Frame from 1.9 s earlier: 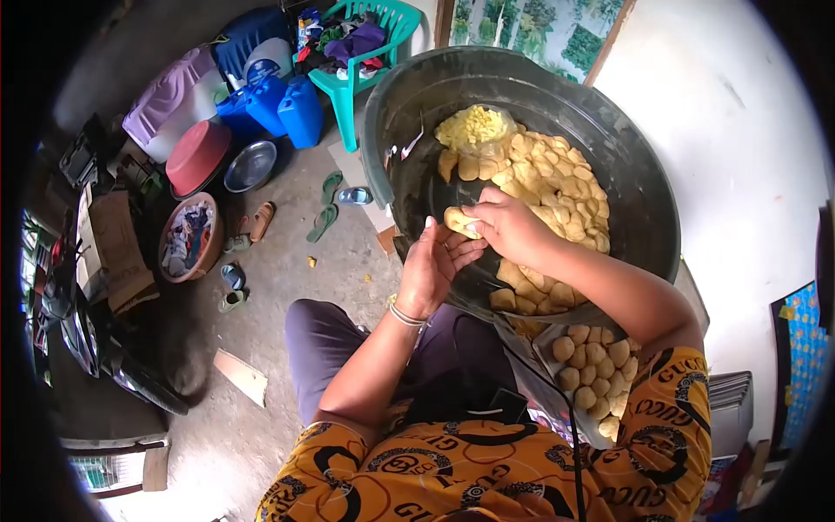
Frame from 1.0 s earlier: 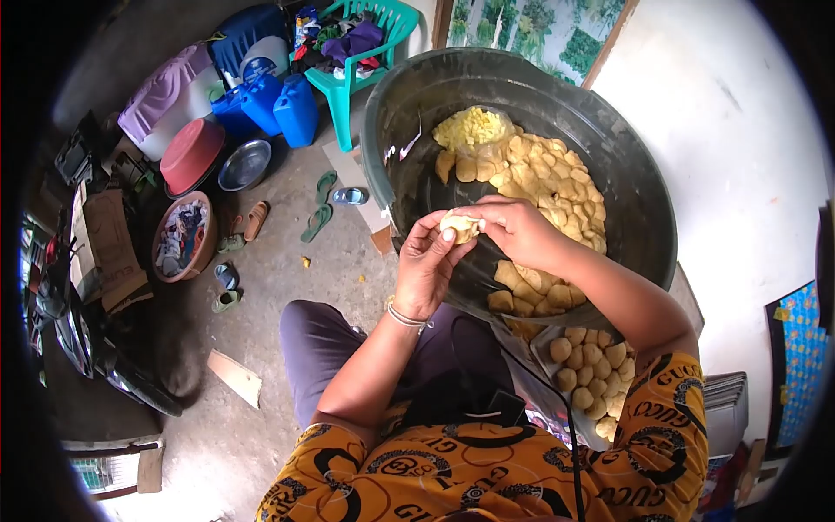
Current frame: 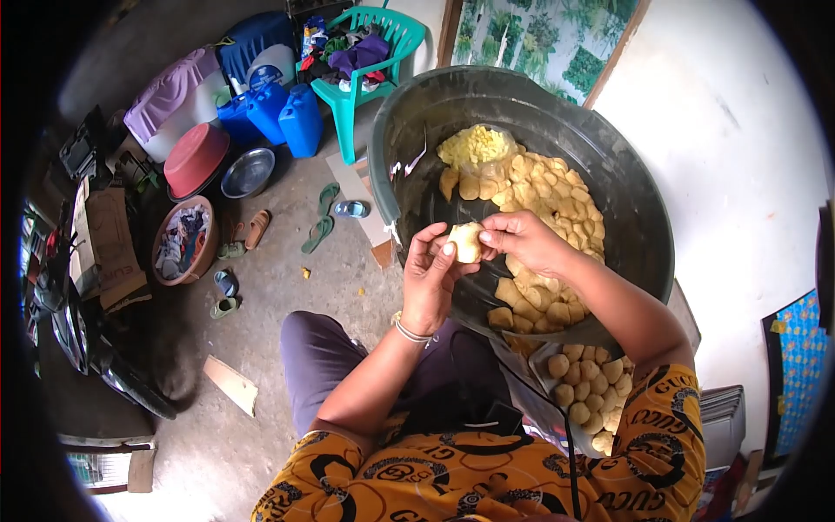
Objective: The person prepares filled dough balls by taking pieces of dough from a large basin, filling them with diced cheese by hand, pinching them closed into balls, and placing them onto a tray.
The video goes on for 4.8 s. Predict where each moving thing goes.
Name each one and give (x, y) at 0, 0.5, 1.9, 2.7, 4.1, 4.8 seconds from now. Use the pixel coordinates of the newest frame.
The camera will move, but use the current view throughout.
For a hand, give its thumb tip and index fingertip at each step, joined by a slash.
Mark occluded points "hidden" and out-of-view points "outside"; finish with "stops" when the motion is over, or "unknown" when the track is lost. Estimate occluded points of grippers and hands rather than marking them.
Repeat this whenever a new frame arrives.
pale yellow dough piece: (466, 243) (469, 242) (695, 240) (662, 392) hidden hidden
pale yellow dough piece: hidden hidden hidden hidden (532, 221) (484, 254)
left hand: (450, 247)/(449, 230) (466, 257)/(463, 239) (465, 257)/(468, 242) (478, 262)/(486, 260) (479, 275)/(477, 258) (489, 275)/(484, 256)
right hand: (482, 236)/(476, 243) (484, 226)/(470, 223) (705, 236)/(702, 233) (659, 387)/(659, 389) (543, 209)/(533, 206) (494, 229)/(484, 230)

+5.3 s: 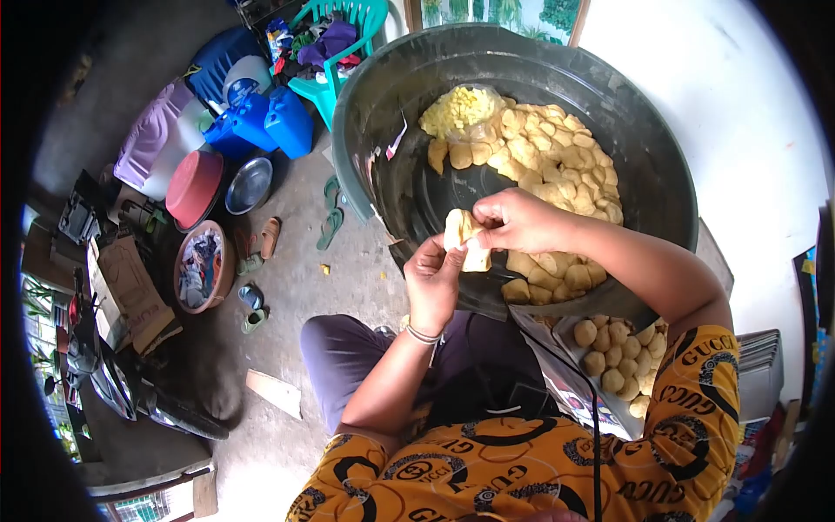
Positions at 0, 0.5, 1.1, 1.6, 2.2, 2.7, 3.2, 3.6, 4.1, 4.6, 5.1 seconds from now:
small cheese cube: hidden hidden hidden hidden hidden hidden hidden hidden (470, 121) (465, 221) hidden
right hand: (474, 245)/(482, 235) (491, 223)/(484, 225) (484, 235)/(479, 235) (518, 180)/(515, 170) (515, 121)/(504, 119) (487, 105)/(475, 104) (488, 111)/(486, 104) (485, 111)/(481, 106) (470, 122)/(470, 117) (470, 226)/(471, 211) (476, 264)/(459, 216)

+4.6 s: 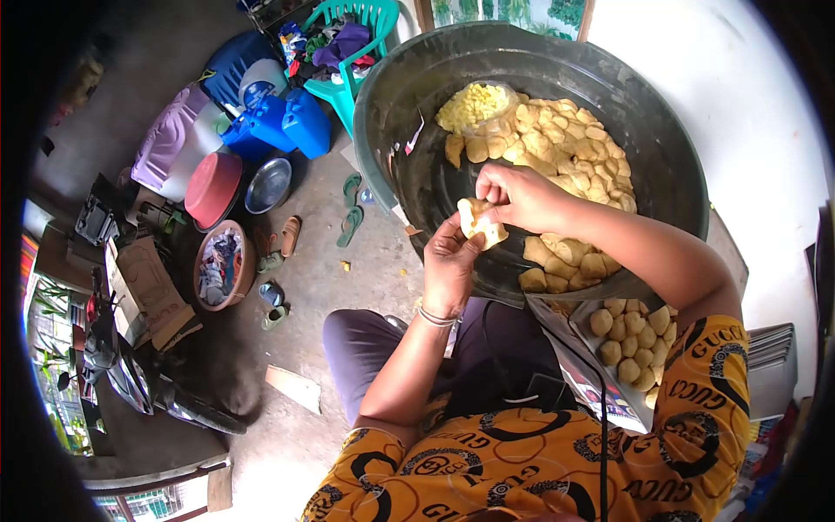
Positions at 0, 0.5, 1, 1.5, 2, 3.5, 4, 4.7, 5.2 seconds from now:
left hand: (482, 235)/(474, 209) (468, 224)/(465, 217) (464, 218)/(475, 206) (467, 226)/(468, 206) (464, 225)/(458, 207) (467, 226)/(463, 200) (468, 233)/(461, 210) (472, 232)/(470, 218) (455, 228)/(466, 222)
right hand: (486, 213)/(487, 199) (492, 248)/(476, 204) (503, 198)/(482, 187) (487, 245)/(467, 207) (479, 219)/(468, 173) (485, 199)/(471, 195) (485, 214)/(468, 205) (483, 204)/(471, 197) (484, 248)/(475, 216)

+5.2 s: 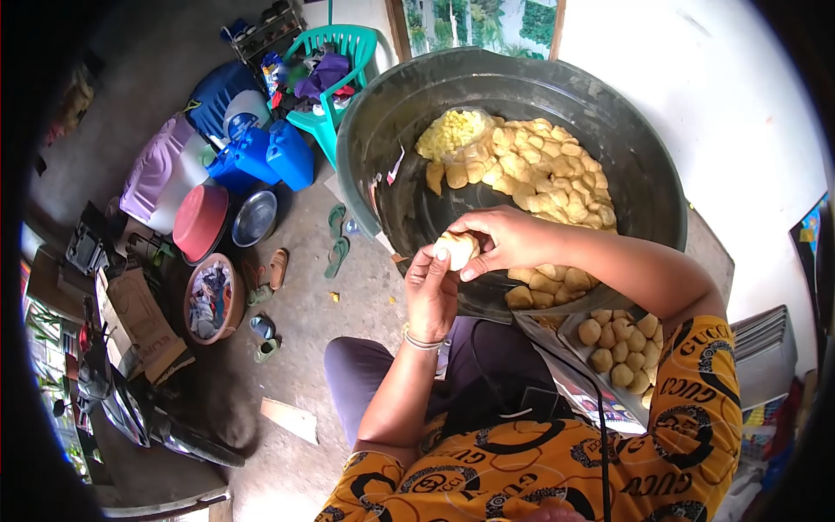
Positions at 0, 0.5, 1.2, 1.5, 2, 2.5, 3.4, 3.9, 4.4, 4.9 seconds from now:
pale yellow dough piece: (455, 249) (680, 115) (696, 335) hidden hidden hidden hidden hidden hidden hidden
pale yellow dough piece: hidden hidden hidden hidden hidden (458, 164) (467, 264) (460, 244) (461, 253) (457, 235)
pale yellow dough piece: hidden hidden hidden hidden hidden hidden (513, 178) (442, 240) stops
left hand: (438, 254)/(448, 248) (441, 248)/(459, 235) (455, 248)/(472, 240) (460, 247)/(473, 241) (476, 263)/(478, 255) (477, 266)/(475, 258) (475, 264)/(471, 255) (465, 253)/(466, 244) (463, 254)/(469, 252) (447, 251)/(455, 242)
right hand: (466, 271)/(456, 241) (690, 126)/(680, 111) (703, 332)/(707, 329) (720, 297)/(728, 279) (493, 185)/(482, 176) (454, 163)/(452, 151) (514, 153)/(507, 153) (486, 237)/(466, 230) (470, 247)/(472, 243) (467, 233)/(462, 225)

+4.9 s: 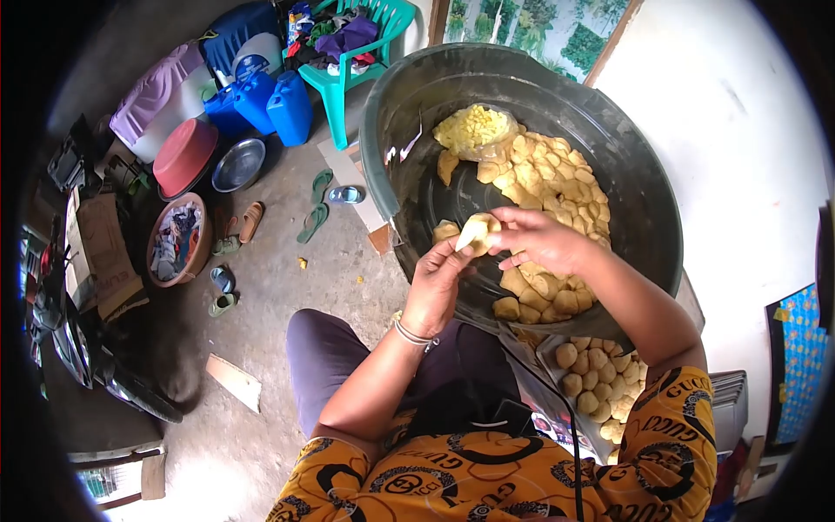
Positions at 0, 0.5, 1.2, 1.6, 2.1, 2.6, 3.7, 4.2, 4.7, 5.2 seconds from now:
pale yellow dough piece: (478, 234) (492, 231) (480, 252) (469, 255) (466, 256) (461, 253) (452, 248) (461, 262) (470, 264) (462, 262)
small cheese cube: hidden hidden hidden hidden hidden hidden (479, 216) (469, 262) (465, 261) (460, 259)
left hand: (464, 248)/(473, 240) (484, 263)/(480, 226) (479, 255)/(476, 242) (464, 253)/(471, 245) (464, 256)/(470, 244) (461, 263)/(467, 236) (456, 251)/(447, 226) (462, 260)/(464, 234) (472, 265)/(471, 235) (455, 254)/(464, 234)
right hand: (492, 235)/(482, 224) (509, 224)/(495, 212) (490, 246)/(489, 244) (512, 232)/(494, 220) (491, 128)/(488, 122) (501, 126)/(500, 115) (483, 209)/(473, 211) (477, 261)/(466, 251) (476, 263)/(475, 250) (498, 218)/(493, 218)

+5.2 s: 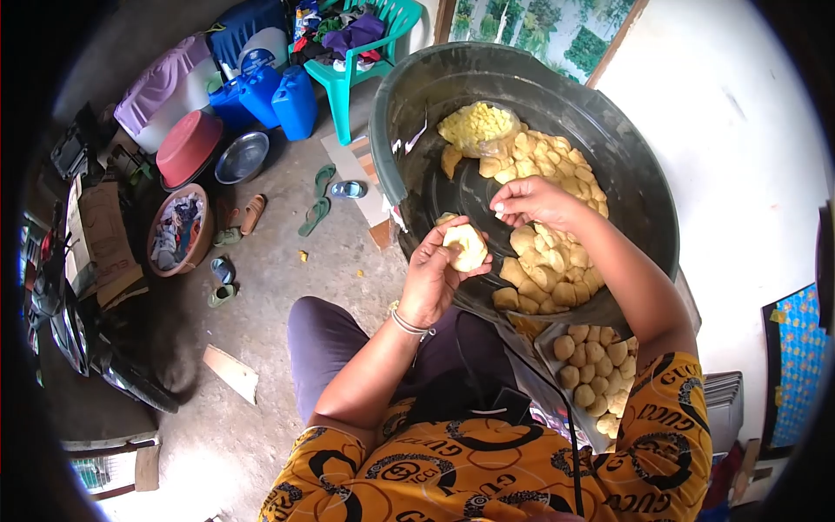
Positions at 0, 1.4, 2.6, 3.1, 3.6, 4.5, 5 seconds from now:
pale yellow dough piece: (465, 247) (467, 231) (465, 231) (469, 224) (472, 233) (473, 240) (503, 195)
left hand: (459, 238)/(467, 221) (448, 242)/(461, 210) (468, 244)/(452, 214) (466, 241)/(452, 208) (480, 253)/(463, 221) (453, 238)/(457, 230) (448, 232)/(452, 205)
right hand: (500, 208)/(495, 208) (488, 223)/(475, 214) (482, 232)/(480, 227) (481, 221)/(476, 217) (478, 222)/(474, 224) (486, 227)/(472, 220) (518, 197)/(506, 185)

